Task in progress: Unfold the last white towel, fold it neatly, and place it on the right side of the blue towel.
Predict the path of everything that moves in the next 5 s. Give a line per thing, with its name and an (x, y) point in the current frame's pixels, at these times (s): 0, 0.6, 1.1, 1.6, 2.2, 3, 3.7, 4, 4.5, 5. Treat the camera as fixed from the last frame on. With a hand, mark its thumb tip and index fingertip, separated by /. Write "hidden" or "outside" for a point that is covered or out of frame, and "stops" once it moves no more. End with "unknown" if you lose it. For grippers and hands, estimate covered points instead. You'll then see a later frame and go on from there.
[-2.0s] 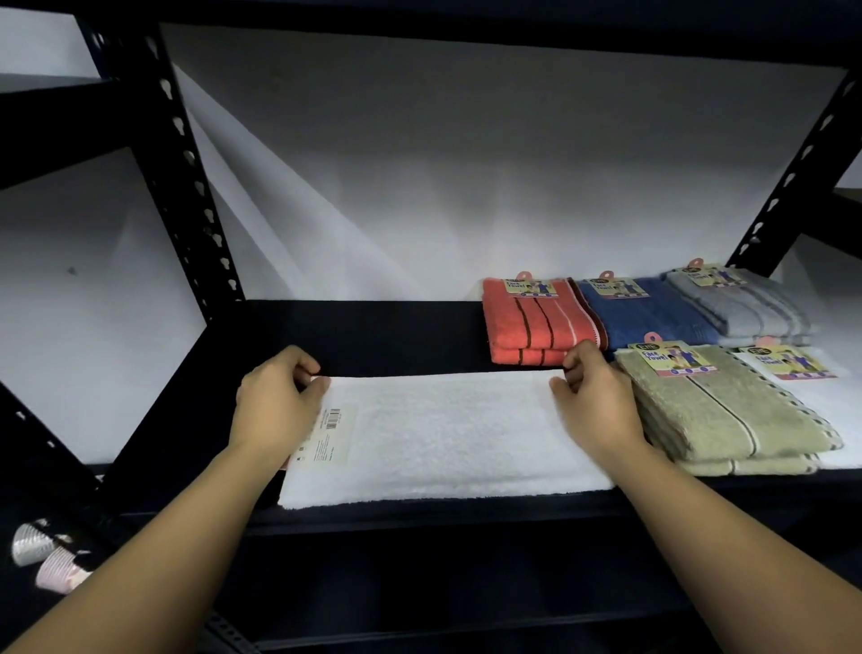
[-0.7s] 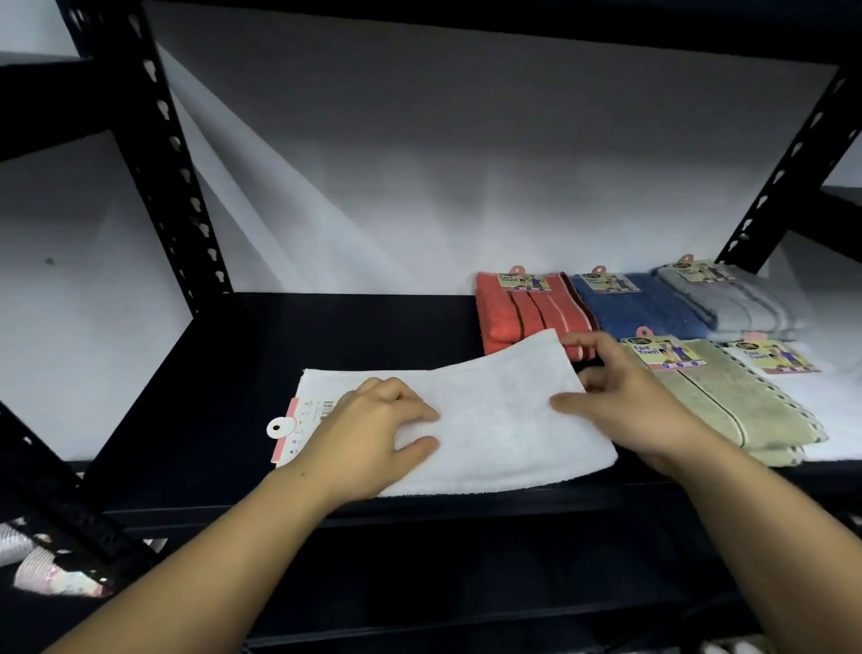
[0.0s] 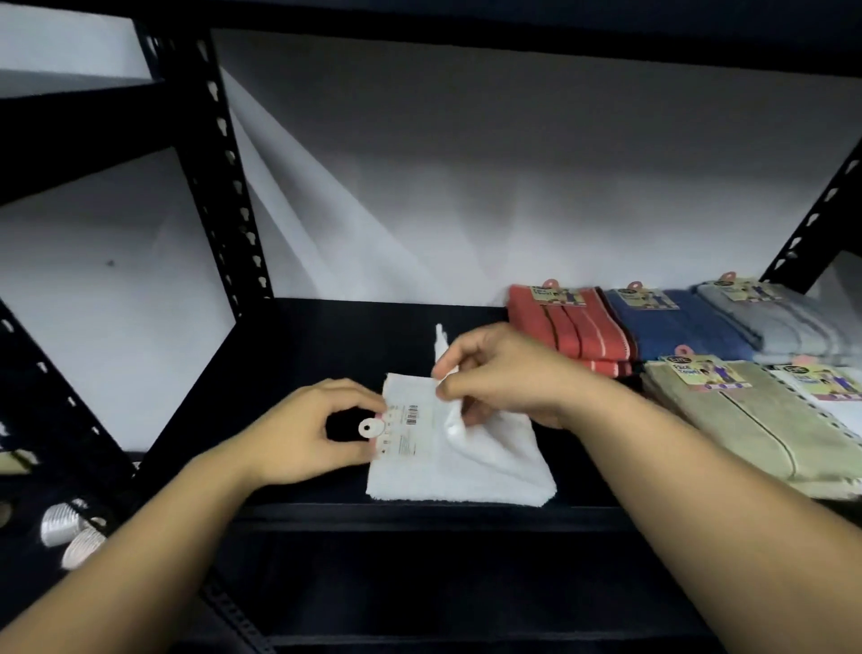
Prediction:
white face towel: (465, 452) (440, 452) (440, 441) (435, 433) (455, 435) (727, 372) outside outside outside outside
left hand: (380, 453)/(392, 414) (379, 463)/(391, 415) (432, 428)/(425, 372) (424, 430)/(414, 380) (437, 485)/(425, 471) (701, 356)/(665, 345) (842, 305)/(815, 304) (848, 349)/(820, 344) (843, 381)/(823, 344) outside/(803, 371)
right hand: (446, 396)/(442, 384) (388, 423)/(384, 416) (445, 416)/(466, 375) (435, 414)/(443, 378) (471, 487)/(458, 459) (735, 333)/(734, 327) outside outside outside (839, 385)/outside

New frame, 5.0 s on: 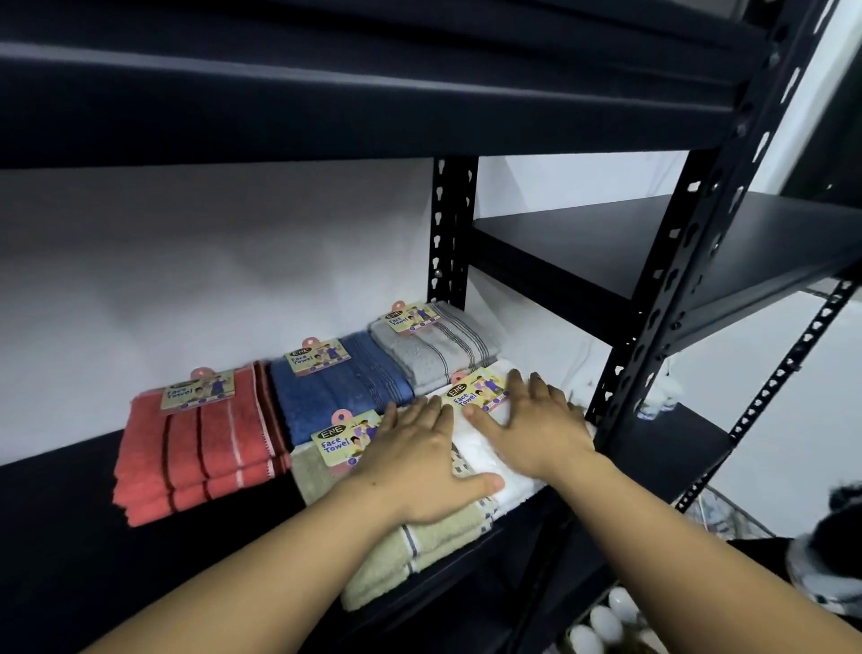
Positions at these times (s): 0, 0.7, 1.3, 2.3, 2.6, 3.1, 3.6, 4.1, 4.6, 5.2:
red striped towel stack: (199, 441) (199, 441) (204, 448) outside outside outside outside stops
olive green towel stack: (393, 510) (393, 510) (356, 518) outside outside outside outside stops
blue towel stack: (337, 384) (337, 384) (337, 384) (337, 384) (337, 384) (337, 384) (337, 384) (332, 395) (282, 437) (167, 522)
left hand: (501, 474)/(447, 396) (466, 452)/(423, 385) (265, 407)/(246, 371) outside outside outside outside (57, 544)/(53, 487) (48, 548)/(51, 486) outside/(14, 471)
right hand: (467, 405)/(516, 371) (462, 414)/(496, 371) (325, 532)/(337, 447) outside outside outside outside/(0, 473) (274, 382)/(294, 382) (206, 424)/(224, 417) (80, 536)/(97, 476)

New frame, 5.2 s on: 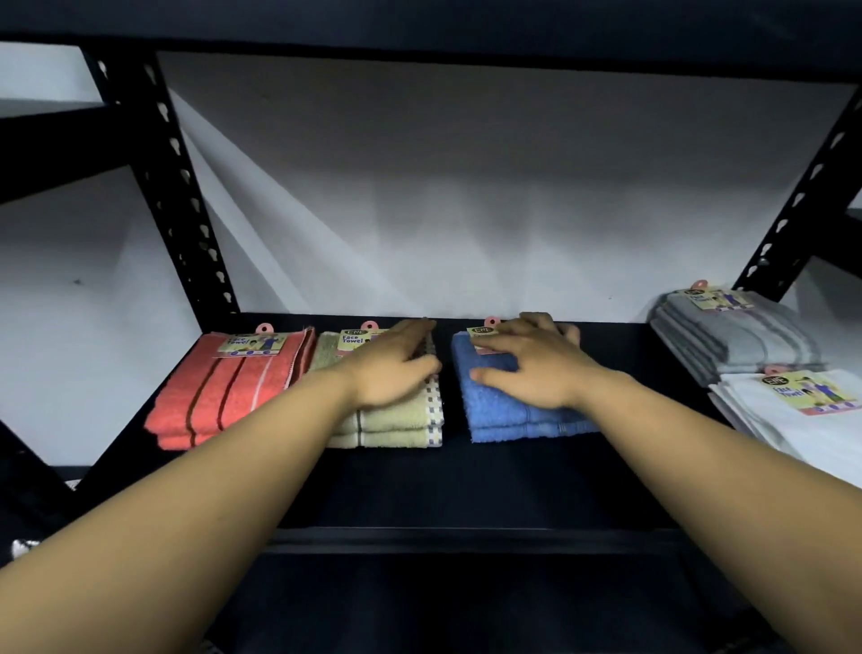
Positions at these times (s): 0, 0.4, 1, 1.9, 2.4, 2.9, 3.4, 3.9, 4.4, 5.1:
white face towel: (808, 418) (808, 418) (808, 418) (808, 418) (808, 418) (808, 418) outside (763, 453) (652, 404) (639, 407)
white face towel: (781, 442) (781, 442) (781, 442) (781, 442) (781, 442) (829, 483) outside (717, 502) (640, 454) (633, 460)
blue towel stack: (523, 386) (509, 385) (499, 399) (509, 402) stops
left hand: (441, 360)/(433, 317) (434, 387)/(426, 334) (435, 394)/(429, 340) (313, 373)/(301, 336) (375, 375)/(348, 328) (553, 394)/(528, 348) (549, 396)/(524, 349) (550, 398)/(526, 351) stops
right hand: (475, 371)/(472, 339) (461, 386)/(461, 342) (447, 398)/(454, 350) (384, 414)/(389, 361) (409, 396)/(412, 346) (713, 416)/(710, 374) (785, 437)/(789, 405) (658, 440)/(660, 387) (587, 393)/(607, 356) (590, 403)/(608, 359)

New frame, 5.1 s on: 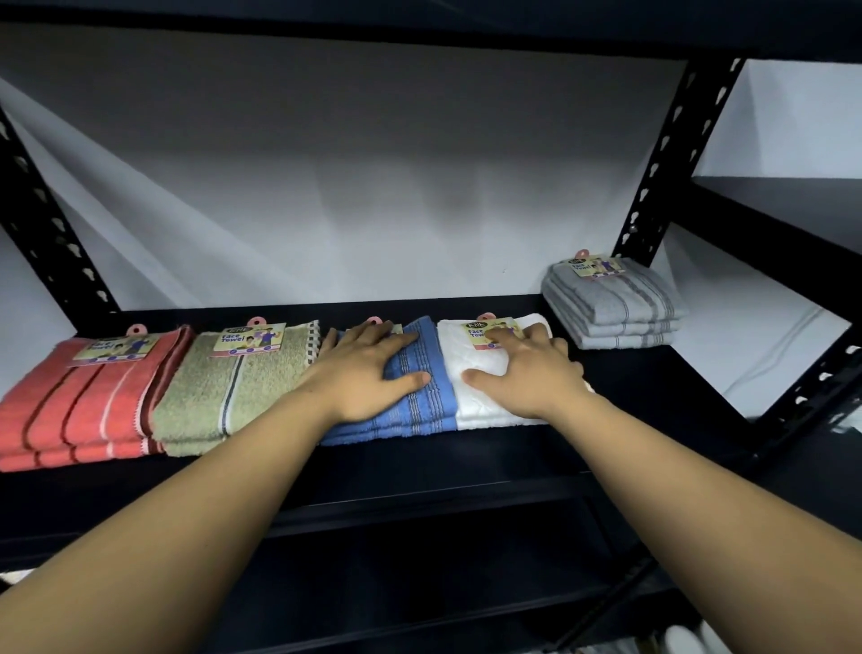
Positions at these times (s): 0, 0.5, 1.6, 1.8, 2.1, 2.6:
gray striped towel stack: (612, 302) (612, 302) (609, 353) (616, 361) stops
left hand: (424, 373)/(416, 329) (478, 356)/(468, 316) (527, 370)/(517, 326) (531, 370)/(517, 326) (528, 374)/(516, 328) (528, 377)/(519, 328)
right hand: (466, 372)/(489, 329) (509, 321)/(515, 309) (575, 325)/(580, 303) (578, 325)/(583, 307) (572, 322)/(578, 308) (564, 337)/(580, 312)

